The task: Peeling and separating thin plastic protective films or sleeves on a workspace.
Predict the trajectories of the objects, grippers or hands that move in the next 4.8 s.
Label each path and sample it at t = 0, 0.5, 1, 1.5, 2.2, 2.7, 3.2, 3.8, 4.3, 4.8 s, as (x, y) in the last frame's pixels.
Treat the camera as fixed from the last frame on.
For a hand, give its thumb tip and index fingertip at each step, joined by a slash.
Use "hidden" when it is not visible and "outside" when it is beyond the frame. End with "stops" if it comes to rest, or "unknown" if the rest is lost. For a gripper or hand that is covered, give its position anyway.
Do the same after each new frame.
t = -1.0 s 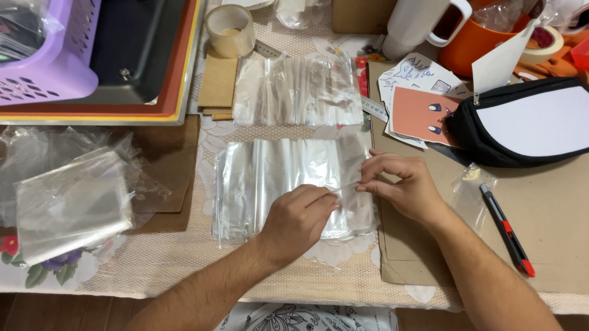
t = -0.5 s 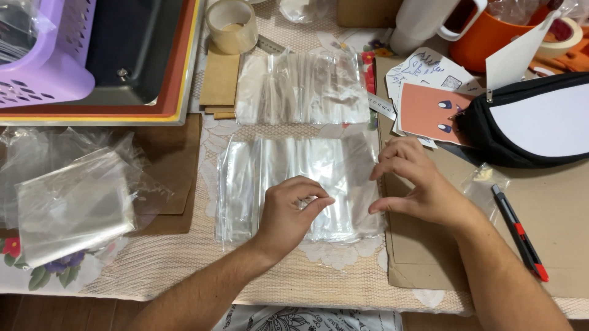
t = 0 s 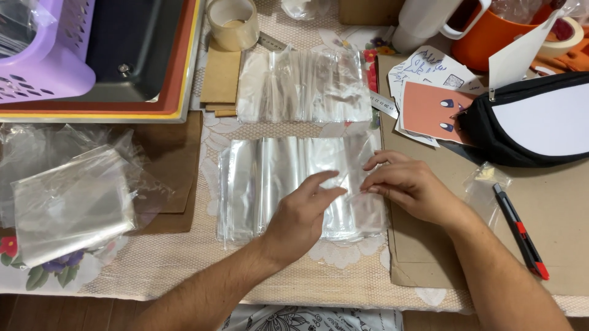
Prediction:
left hand: (325, 196)/(343, 184) (329, 192)/(333, 190) (331, 200)/(351, 185) (335, 199)/(336, 197) (330, 195)/(333, 179) (347, 212)/(346, 198) (356, 227)/(347, 205) (338, 203)/(342, 202) (324, 192)/(329, 158) (345, 208)/(348, 196)
right hand: (366, 189)/(362, 188) (366, 196)/(375, 163) (367, 184)/(367, 180) (374, 193)/(376, 188) (378, 225)/(367, 214) (372, 203)/(363, 200) (377, 206)/(366, 205) (374, 191)/(382, 186) (374, 206)/(369, 205) (362, 194)/(368, 190)

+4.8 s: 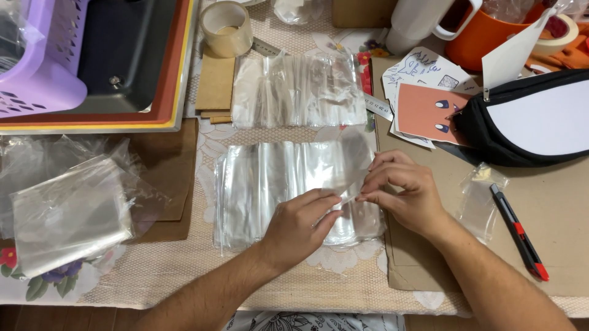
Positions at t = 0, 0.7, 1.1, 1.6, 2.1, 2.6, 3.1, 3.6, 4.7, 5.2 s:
left hand: (339, 212)/(343, 199) (328, 207)/(342, 201) (341, 213)/(343, 209) (337, 210)/(334, 206) (331, 203)/(332, 201) (319, 202)/(329, 168) (335, 211)/(338, 209) (320, 207)/(344, 200) (318, 206)/(345, 188) (342, 219)/(343, 208)
right hand: (356, 197)/(362, 193) (368, 211)/(362, 208) (360, 202)/(364, 196) (367, 229)/(365, 195) (367, 209)/(365, 195) (365, 203)/(363, 198) (359, 194)/(353, 192) (372, 214)/(363, 215) (375, 213)/(362, 210) (361, 200)/(366, 195)

